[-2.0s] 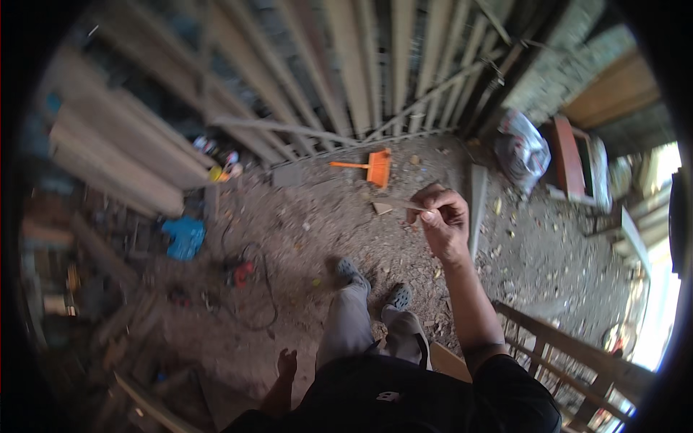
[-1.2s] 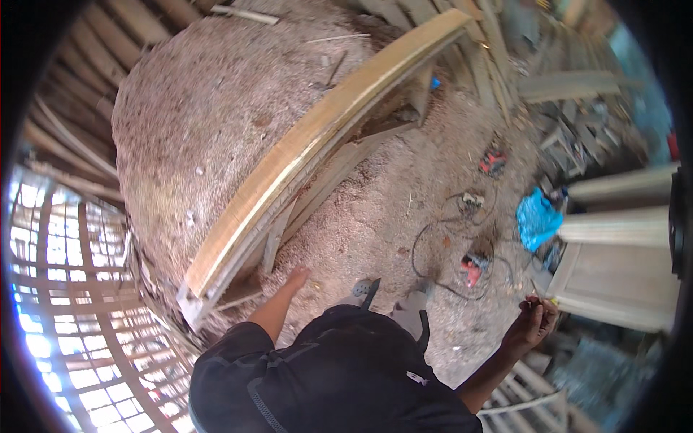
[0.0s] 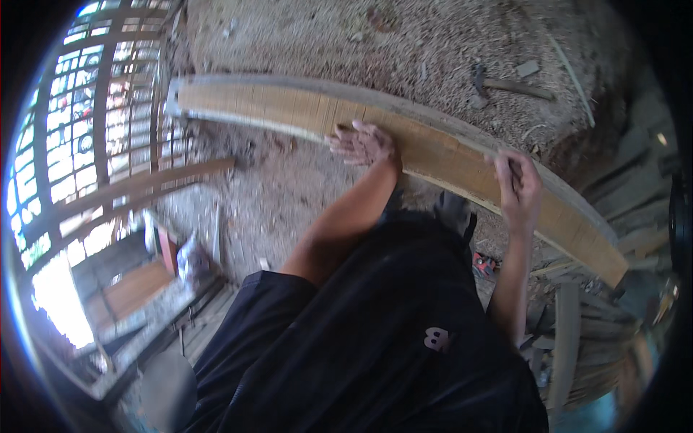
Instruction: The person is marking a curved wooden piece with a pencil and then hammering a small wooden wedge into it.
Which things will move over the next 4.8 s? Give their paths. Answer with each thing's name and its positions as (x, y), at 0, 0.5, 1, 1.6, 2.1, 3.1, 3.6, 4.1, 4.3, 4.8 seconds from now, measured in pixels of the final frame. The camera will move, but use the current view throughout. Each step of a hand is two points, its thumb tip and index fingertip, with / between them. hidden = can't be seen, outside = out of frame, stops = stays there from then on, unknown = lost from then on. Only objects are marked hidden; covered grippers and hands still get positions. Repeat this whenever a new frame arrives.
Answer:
thin small wooden stick: (494, 160) (439, 89) (419, 102) (423, 111) (426, 114) (433, 122) (436, 126) hidden hidden hidden
left hand: (357, 119)/(334, 129) (349, 138)/(326, 152) (361, 140)/(335, 151) (365, 137)/(338, 150) (370, 138)/(342, 150) (381, 134)/(351, 146) (387, 133)/(355, 145) stops
right hand: (500, 160)/(500, 150) (454, 85)/(451, 85) (431, 93)/(429, 93) (433, 99)/(430, 100) (434, 106)/(429, 106) (435, 127)/(442, 128) (439, 123)/(447, 125) (436, 118)/(443, 121) (434, 112)/(437, 117) (437, 116)/(438, 116)

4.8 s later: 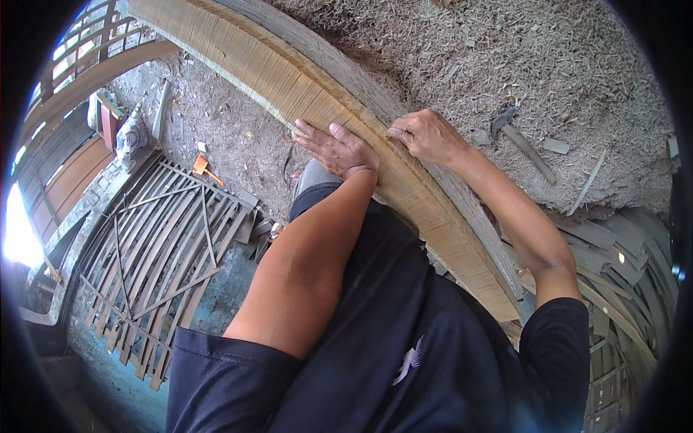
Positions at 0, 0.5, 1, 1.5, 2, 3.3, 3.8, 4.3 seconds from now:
right hand: (393, 133)/(395, 130) (393, 130)/(398, 131) (392, 128)/(394, 126) (388, 131)/(392, 129) (396, 129)/(395, 129) (398, 131)/(394, 126) (403, 136)/(394, 132) (409, 132)/(399, 130)

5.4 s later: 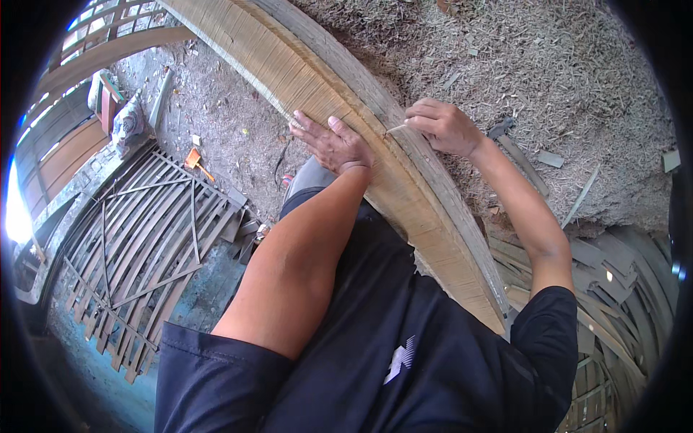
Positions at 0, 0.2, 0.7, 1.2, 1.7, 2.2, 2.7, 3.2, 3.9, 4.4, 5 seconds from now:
thin small wooden stick: (398, 128) (399, 125) (441, 149) (524, 157) (528, 128) stops
pale pointed wood strip: (581, 197) (581, 197) (581, 197) (581, 197) (579, 195) (592, 236) (581, 256) (551, 328) (478, 332) (397, 249) (399, 251)
left hand: (332, 118)/(293, 115) (332, 117)/(294, 114) (326, 117)/(290, 114) (316, 112)/(284, 110) (313, 108)/(283, 107) (314, 102)/(283, 102) (343, 101)/(303, 101) (472, 238)/(490, 193) (424, 276)/(412, 231) (374, 229)/(359, 199) (387, 233)/(370, 202)
right hand: (416, 125)/(407, 120) (423, 120)/(413, 118) (455, 150)/(457, 153) (528, 160)/(526, 161) (564, 192)/(580, 196) (586, 230)/(589, 224) (570, 243)/(581, 236) (513, 263)/(529, 260) (484, 300)/(520, 312) (399, 244)/(417, 239) (406, 246)/(420, 242)

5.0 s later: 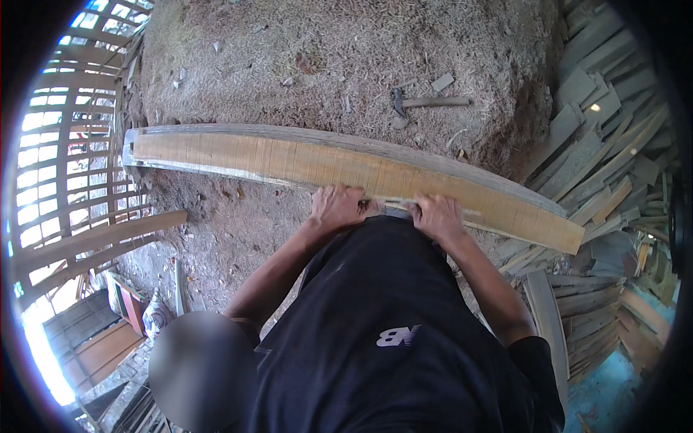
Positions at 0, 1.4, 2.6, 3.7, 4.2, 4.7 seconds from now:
pale pointed wood strip: (398, 205) (407, 165) (397, 93) (518, 105) (525, 122) (483, 97)
broken half of pale wood strip: hidden hidden hidden (350, 36) (408, 29) (408, 29)
left hand: (381, 206)/(357, 203) (397, 163)/(361, 158) (391, 93)/(351, 96) (346, 40)/(339, 61) (467, 29)/(465, 25) (463, 38)/(454, 54)
right hand: (406, 205)/(418, 201) (417, 165)/(435, 166) (415, 98)/(429, 104) (510, 89)/(503, 92) (520, 102)/(502, 85) (488, 107)/(457, 111)

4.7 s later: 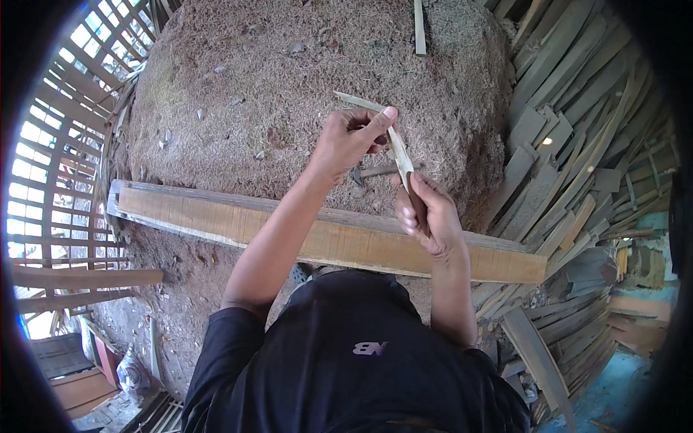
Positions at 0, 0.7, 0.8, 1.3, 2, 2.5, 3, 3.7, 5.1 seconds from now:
pale pointed wood strip: (404, 168) (381, 178) (368, 184) (322, 189) (309, 201) (303, 206) (303, 209) stops
left hand: (395, 118)/(390, 131) (281, 178)/(272, 181) (270, 204)/(251, 215) (265, 233)/(247, 244) (271, 233)/(250, 243) unknown
right hand: (417, 172)/(393, 180) (389, 183)/(371, 191) (374, 188)/(362, 195) (334, 190)/(330, 187) (317, 193)/(314, 200) (310, 198)/(307, 203) (312, 199)/(305, 207) (307, 207)/(308, 203) (317, 202)/(316, 204)

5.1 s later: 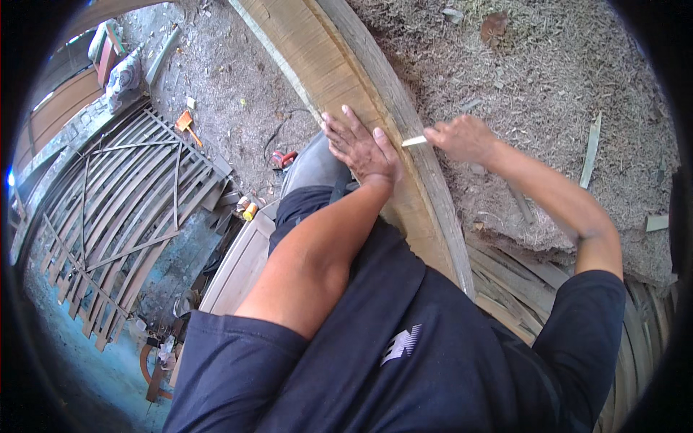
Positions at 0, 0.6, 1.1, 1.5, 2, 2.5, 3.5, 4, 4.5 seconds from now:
pale pointed wood strip: (426, 137) (438, 132) stops
claw hammer with wooden handle: (518, 198) (518, 198) (514, 181) (525, 175) (523, 175) (554, 176) (544, 165) (503, 159) (541, 161)
left hand: (381, 131)/(340, 109) (372, 121)/(336, 102) (368, 118)/(334, 100) unknown
right hand: (444, 138)/(440, 136) (504, 175)/(517, 162) (513, 190)/(523, 183) (520, 187)/(507, 178) (528, 175)/(514, 176) (536, 183)/(524, 177) (540, 172)/(530, 167) (527, 160)/(515, 156) (542, 169)/(528, 165)

